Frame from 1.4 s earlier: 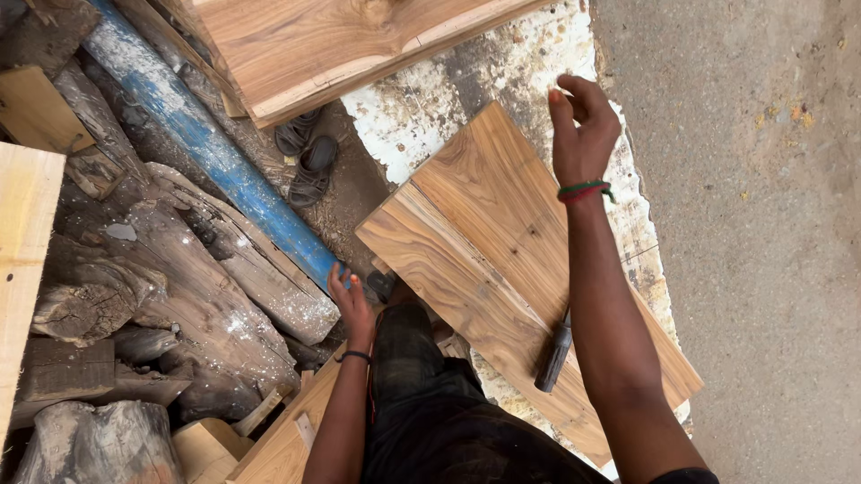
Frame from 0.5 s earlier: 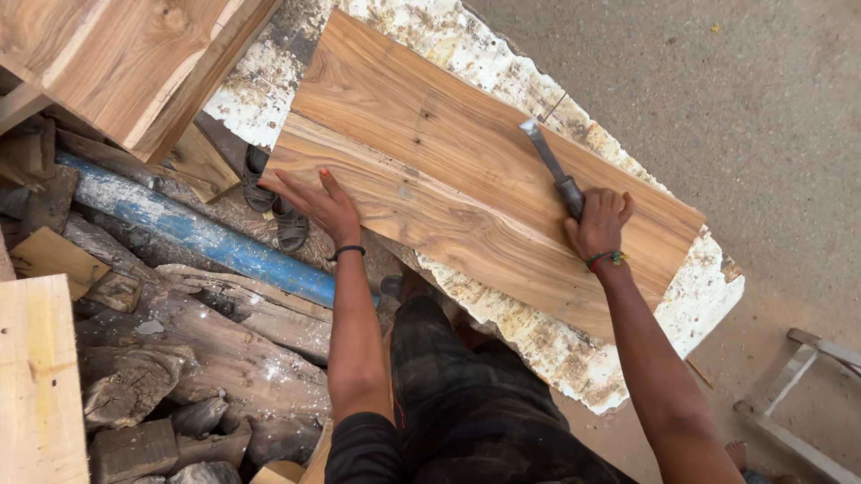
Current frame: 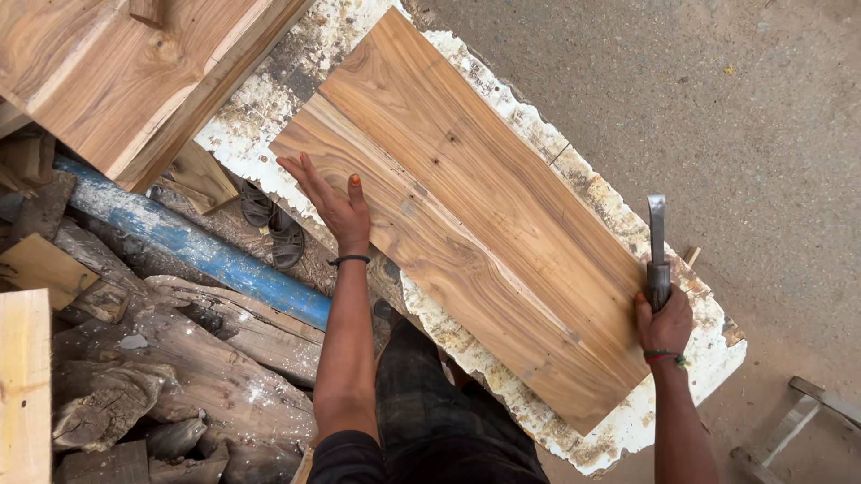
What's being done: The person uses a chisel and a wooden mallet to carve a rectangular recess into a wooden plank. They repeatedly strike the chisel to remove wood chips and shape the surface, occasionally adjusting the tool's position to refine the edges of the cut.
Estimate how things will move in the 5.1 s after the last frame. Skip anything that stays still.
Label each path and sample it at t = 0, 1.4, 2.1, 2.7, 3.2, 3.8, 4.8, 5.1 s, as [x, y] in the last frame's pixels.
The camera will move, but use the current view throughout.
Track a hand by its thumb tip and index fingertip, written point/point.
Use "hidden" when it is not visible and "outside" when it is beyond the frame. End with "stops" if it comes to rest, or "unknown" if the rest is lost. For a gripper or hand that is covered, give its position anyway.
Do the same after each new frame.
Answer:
wooden plank panel with two battens: [464, 222] [490, 164] stops
metal chisel with dark handle: [658, 255] [579, 419] [599, 469] [604, 461] [612, 472] [587, 422] [598, 417] [581, 371]
left hand: [357, 174]/[301, 153] [488, 345]/[460, 325] [511, 329]/[495, 313] [512, 328]/[497, 309] [523, 325]/[499, 303] [513, 324]/[488, 300] [516, 338]/[491, 311] [511, 331]/[484, 306]
right hand: [640, 298]/[669, 287] [560, 435]/[581, 409] [582, 473]/[585, 444] [586, 460]/[590, 433] [591, 463]/[597, 435] [575, 426]/[579, 398] [585, 409]/[589, 379] [573, 381]/[577, 353]

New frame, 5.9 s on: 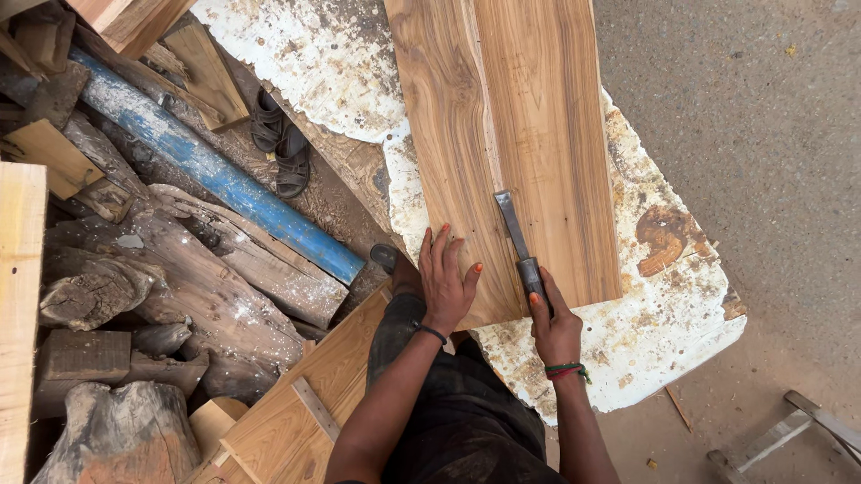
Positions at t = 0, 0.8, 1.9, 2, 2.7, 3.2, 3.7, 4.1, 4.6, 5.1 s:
metal chisel with dark handle: [522, 253] [510, 255] [523, 234] [521, 233] [508, 190] [509, 151] [504, 116] [512, 126] [545, 162] [511, 142]
left hand: [481, 259]/[461, 235] [479, 252]/[459, 227] [485, 257]/[466, 232] [484, 258]/[465, 233] [486, 261]/[469, 238] [489, 262]/[471, 239] [487, 265]/[469, 242] [483, 262]/[466, 235] [475, 142]/[444, 112] [472, 123]/[436, 87]
right hand: [533, 290]/[544, 266] [517, 289]/[531, 266] [529, 275]/[543, 252] [524, 266]/[539, 244] [520, 232]/[534, 210] [517, 179]/[533, 159] [510, 149]/[524, 131] [511, 179]/[550, 138] [542, 214]/[562, 178] [512, 185]/[528, 153]

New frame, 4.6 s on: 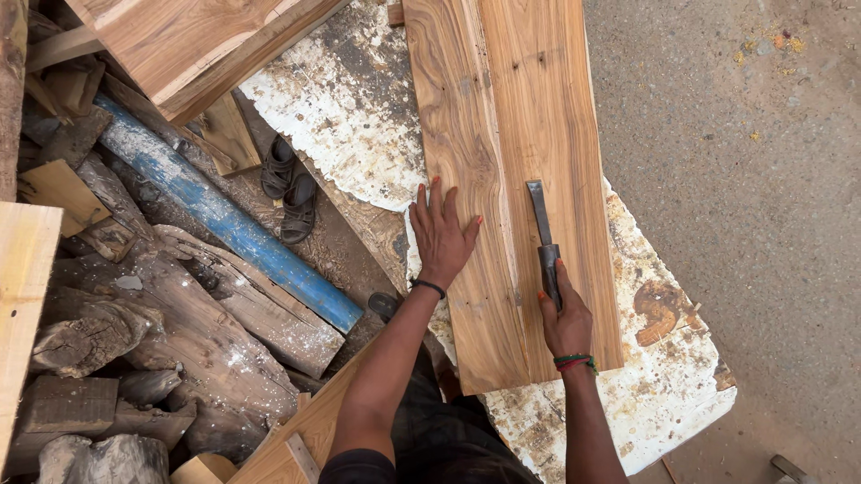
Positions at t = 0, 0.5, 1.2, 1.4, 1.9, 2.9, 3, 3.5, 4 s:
metal chisel with dark handle: [546, 242] [514, 222] [511, 186] [505, 172] [502, 165] [521, 195] [523, 189] [508, 169] [511, 154]
left hand: [480, 219]/[452, 190] [478, 201]/[444, 167] [467, 191]/[444, 163] [464, 193]/[441, 164] [469, 198]/[446, 169] [483, 203]/[457, 174] [483, 205]/[458, 176] [482, 217]/[457, 187] [479, 208]/[454, 179]
right hand: [543, 291]/[562, 258] [515, 262]/[530, 232] [516, 227]/[530, 197] [515, 220]/[530, 190] [510, 214]/[526, 185] [522, 222]/[538, 192] [527, 231]/[542, 201] [518, 223]/[532, 196] [533, 184]/[530, 170]

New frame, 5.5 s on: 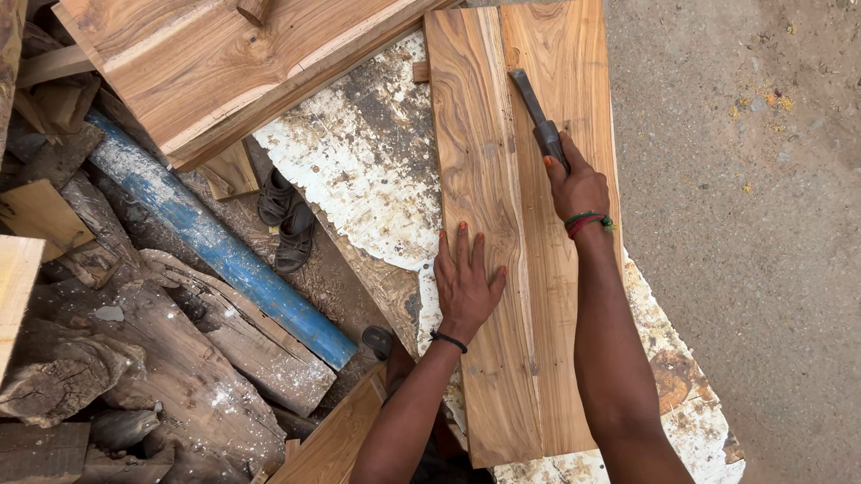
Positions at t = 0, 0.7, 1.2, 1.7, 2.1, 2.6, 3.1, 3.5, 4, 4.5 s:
metal chisel with dark handle: [542, 124] [532, 172] [538, 159] [538, 150] [528, 92] [525, 68] [515, 18] [592, 131] [632, 361] [612, 365]
left hand: [502, 267]/[478, 234] [501, 269]/[474, 234] [507, 273]/[481, 237] [509, 273]/[481, 237] [513, 275]/[486, 237] [513, 272]/[486, 237] [515, 276]/[487, 241] [513, 282]/[484, 245] [487, 288]/[452, 255] [506, 316]/[491, 270]
right hand: [548, 158]/[565, 134] [542, 217]/[558, 192] [547, 203]/[565, 175] [544, 193]/[563, 168] [531, 134]/[551, 108] [534, 118]/[552, 92] [528, 54]/[546, 32] [582, 180]/[614, 187] [612, 387]/[635, 393] [589, 390]/[612, 389]

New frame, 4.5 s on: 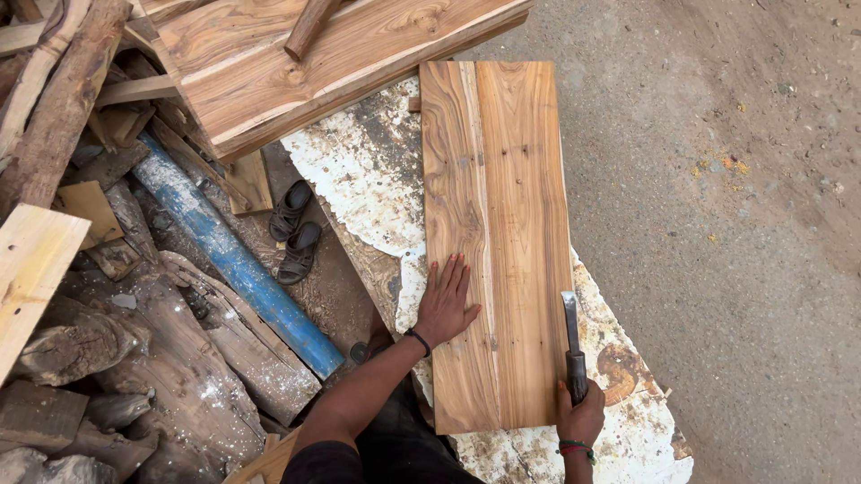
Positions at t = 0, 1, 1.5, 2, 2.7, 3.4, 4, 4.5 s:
wooden plank panel with two battens: [496, 239] [496, 239] [496, 239] [496, 239] [473, 238] [481, 261] [495, 247] [505, 236]
metal chisel with dark handle: [574, 348] [578, 336] [583, 333] [592, 400] [593, 472] outside stops
left hand: [479, 306]/[464, 265] [490, 155]/[475, 117] [429, 411]/[460, 393] [410, 262]/[406, 230] [420, 239]/[402, 250] [431, 248]/[407, 269] [435, 308]/[421, 303] [456, 313]/[454, 323]
right hand: [559, 379]/[582, 379] [558, 361]/[571, 382] [565, 356]/[579, 375] [575, 413]/[596, 435] [570, 478]/outside [563, 311]/[574, 313] [548, 262]/[568, 291] [560, 286]/[588, 282]

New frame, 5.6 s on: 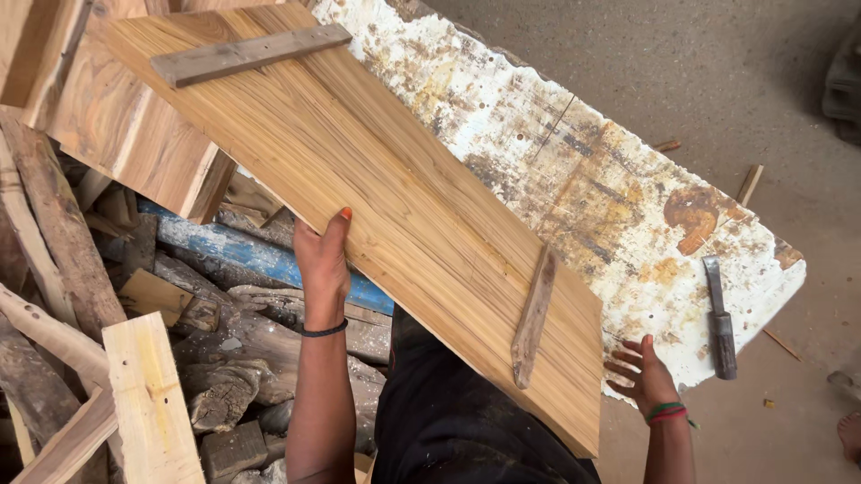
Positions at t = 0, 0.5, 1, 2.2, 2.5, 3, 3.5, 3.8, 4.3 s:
wooden plank panel with two battens: [397, 202] [432, 220] [472, 180] [428, 163] stops
metal chisel with dark handle: [720, 316] [720, 316] [720, 316] [720, 316] [720, 316] [720, 316] [720, 316] [750, 328] [724, 349]
wooden mallet: [91, 3] [91, 3] [91, 3] outside [72, 6] [372, 143] [456, 202] [469, 205] [555, 247]
left hand: [340, 209]/[327, 191] [348, 232]/[347, 220] [383, 203]/[388, 200] [163, 30]/[117, 27] [150, 119]/[123, 114] [341, 227]/[317, 203] [442, 280]/[415, 260] [452, 282]/[425, 266] [503, 306]/[484, 287]
right hand: [650, 335]/[622, 343] [658, 323]/[670, 312] [662, 292]/[683, 280] [574, 259]/[587, 248] [630, 265]/[642, 261] [741, 371]/[770, 380] [726, 331]/[768, 325] [702, 319]/[734, 313] [680, 340]/[688, 332]

